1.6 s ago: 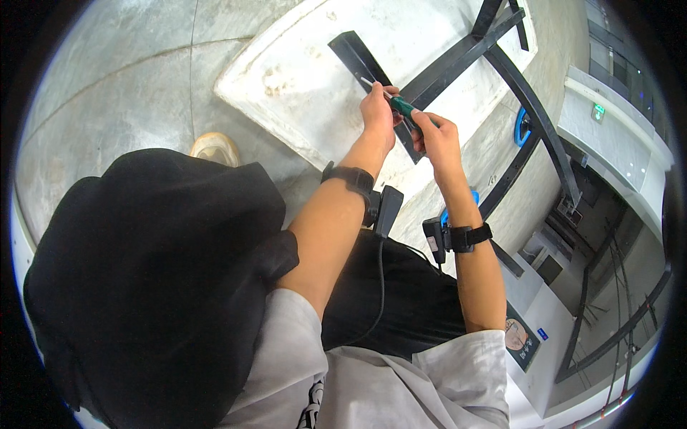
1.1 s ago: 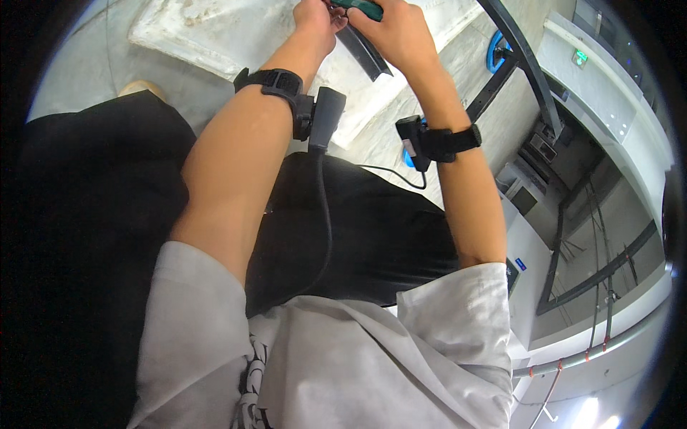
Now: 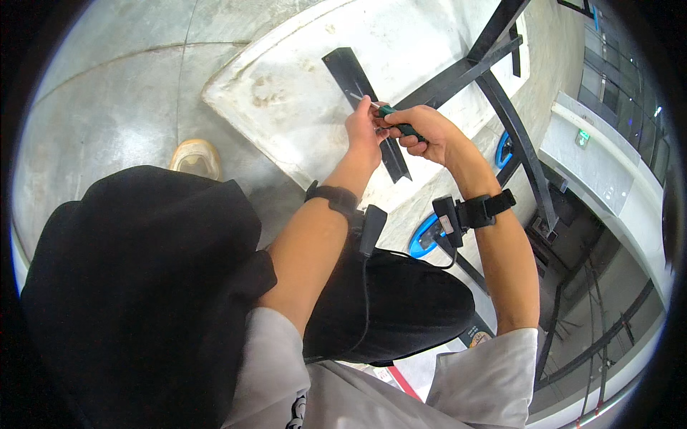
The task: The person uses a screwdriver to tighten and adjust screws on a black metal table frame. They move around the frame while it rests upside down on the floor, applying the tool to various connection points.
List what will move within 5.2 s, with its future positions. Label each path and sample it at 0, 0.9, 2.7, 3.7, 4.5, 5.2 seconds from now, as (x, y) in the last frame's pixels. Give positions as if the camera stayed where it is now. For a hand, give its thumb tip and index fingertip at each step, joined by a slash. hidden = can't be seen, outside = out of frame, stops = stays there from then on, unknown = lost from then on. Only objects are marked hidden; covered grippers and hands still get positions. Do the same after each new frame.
left hand: (366, 99)/(384, 107) (366, 94)/(390, 100) (390, 101)/(399, 114) (381, 95)/(395, 107) (388, 101)/(395, 116) (395, 97)/(407, 109)
right hand: (391, 119)/(391, 127) (411, 104)/(403, 123) (410, 125)/(418, 119) (409, 126)/(412, 108) (405, 118)/(416, 119) (520, 386)/(551, 367)

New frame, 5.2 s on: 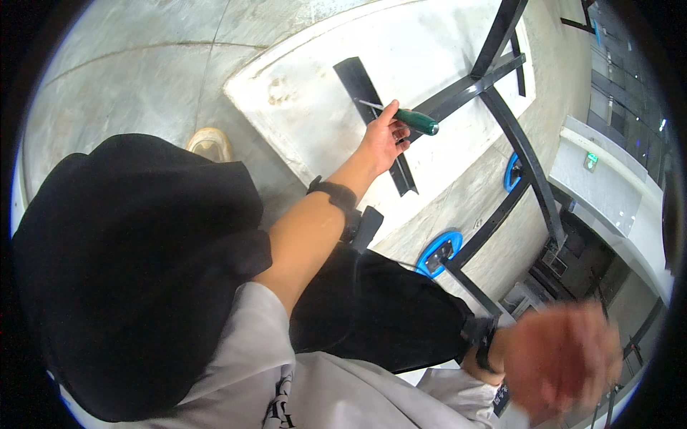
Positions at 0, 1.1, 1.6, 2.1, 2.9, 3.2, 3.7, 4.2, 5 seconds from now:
green-handled screwdriver: (406, 117) (404, 114) (403, 117) (402, 118) (400, 127) (396, 127) (399, 125) (402, 123) (396, 125)
left hand: (399, 101)/(411, 113) (395, 102)/(405, 114) (395, 102)/(405, 114) (395, 104)/(403, 118) (393, 108)/(399, 125) (393, 110)/(401, 124) (392, 110)/(402, 118) (394, 112)/(398, 117) (394, 107)/(398, 112)

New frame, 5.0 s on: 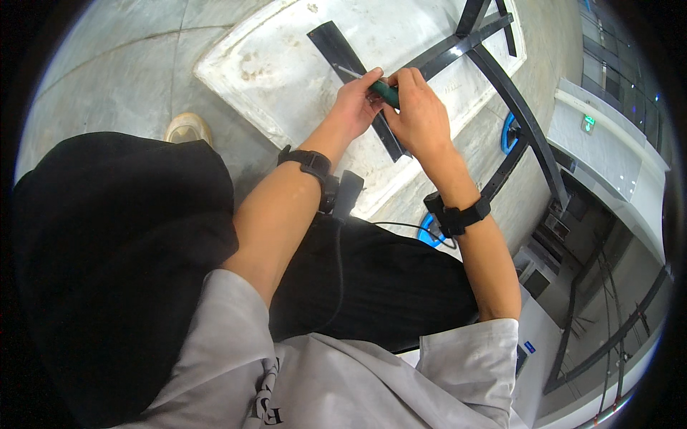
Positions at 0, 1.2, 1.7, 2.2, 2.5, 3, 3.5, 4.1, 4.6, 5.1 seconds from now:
green-handled screwdriver: (380, 89) (394, 117) (389, 119) (397, 125) (390, 122) (390, 127) (378, 100) (361, 70) stops
left hand: (377, 72)/(383, 77) (332, 65)/(330, 58) (339, 60)/(325, 59) (343, 135)/(328, 130) (353, 170)/(343, 165) (356, 112)/(362, 136) (352, 84)/(362, 91) (332, 50)/(343, 52) stops
right hand: (384, 96)/(396, 79) (398, 123)/(405, 113) (400, 124)/(403, 116) (414, 127)/(416, 123) (402, 124)/(408, 121) (396, 134)/(407, 135) (395, 118)/(399, 118) (372, 89)/(380, 82) (371, 90)/(381, 78) (365, 89)/(377, 78)

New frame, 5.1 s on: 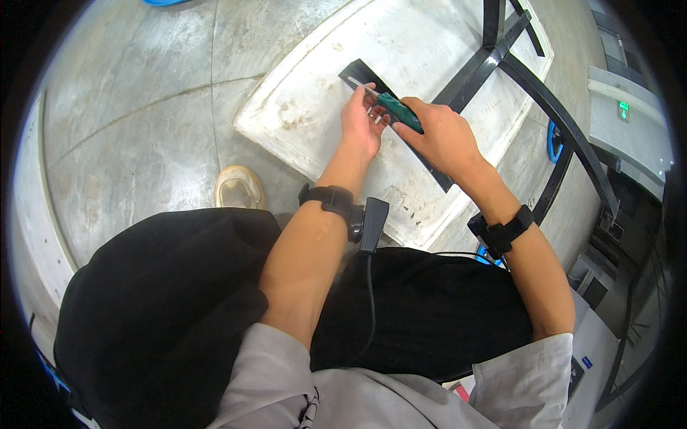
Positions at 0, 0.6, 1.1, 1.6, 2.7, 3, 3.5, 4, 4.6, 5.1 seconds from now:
green-handled screwdriver: (392, 105) (391, 106) (391, 105) (387, 88) (385, 78) (385, 80) (383, 75) (375, 67) (365, 77) (377, 72)
left hand: (362, 89)/(373, 87) (361, 90)/(373, 87) (360, 88)/(372, 88) (359, 82)/(371, 84) (364, 75)/(377, 76) (363, 74)/(377, 76) (364, 74)/(378, 75) (360, 70)/(374, 72) (352, 75)/(365, 79) (360, 67)/(371, 76)
right hand: (402, 128)/(412, 114) (403, 127)/(409, 110) (401, 126)/(408, 111) (396, 101)/(408, 99) (395, 84)/(405, 78) (393, 90)/(402, 95) (390, 85)/(398, 86) (377, 63)/(393, 65) (384, 95)/(390, 83) (374, 66)/(395, 83)

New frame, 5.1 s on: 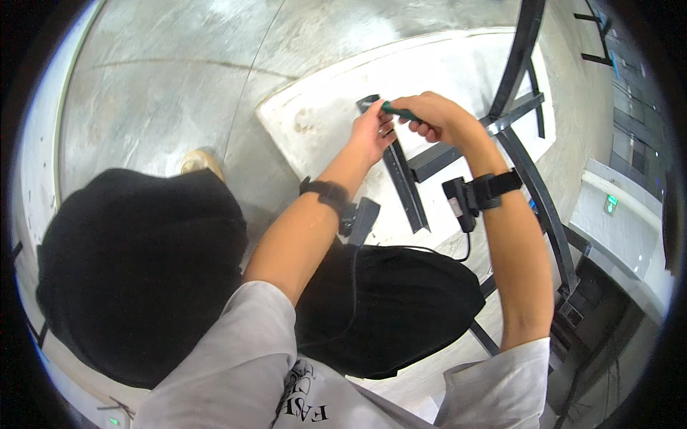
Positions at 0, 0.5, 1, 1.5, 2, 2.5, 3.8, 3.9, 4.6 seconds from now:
green-handled screwdriver: (393, 109) (399, 107) (409, 115) (403, 120) (399, 123) (393, 124) (384, 120) stops
left hand: (381, 100)/(387, 111) (390, 102)/(399, 111) (399, 108)/(408, 113) (394, 115)/(406, 119) (391, 117)/(403, 121) (385, 116)/(398, 117) (379, 116)/(396, 117) stops
right hand: (393, 103)/(405, 122) (403, 107)/(412, 115) (412, 108)/(409, 120) (408, 121)/(407, 134) (405, 129)/(405, 137) (396, 134)/(398, 124) (381, 127)/(391, 123) (377, 128)/(390, 125) (376, 118)/(394, 118)

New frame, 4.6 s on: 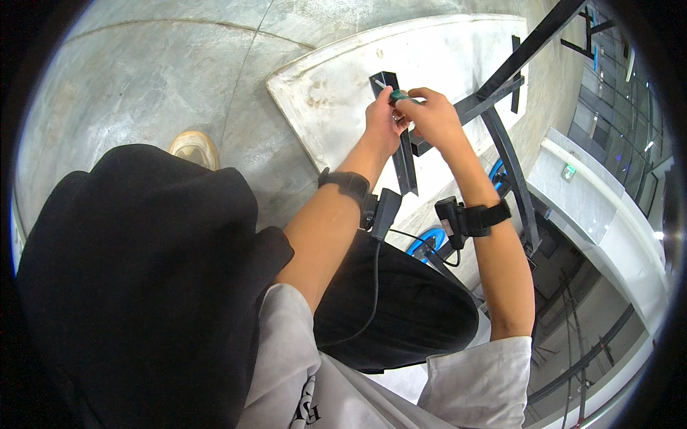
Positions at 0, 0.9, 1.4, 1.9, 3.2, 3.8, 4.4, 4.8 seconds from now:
green-handled screwdriver: (397, 97) (418, 106) (420, 107) (420, 101) (418, 103) (422, 104) stops
left hand: (385, 92)/(405, 96) (408, 90)/(414, 97) (414, 90)/(417, 98) stops
right hand: (400, 104)/(410, 103) (423, 100)/(426, 122) (421, 105)/(430, 113) (431, 115)/(436, 104) (426, 105)/(425, 114) (428, 112)/(436, 100) (433, 108)/(439, 96) (433, 105)/(444, 95)

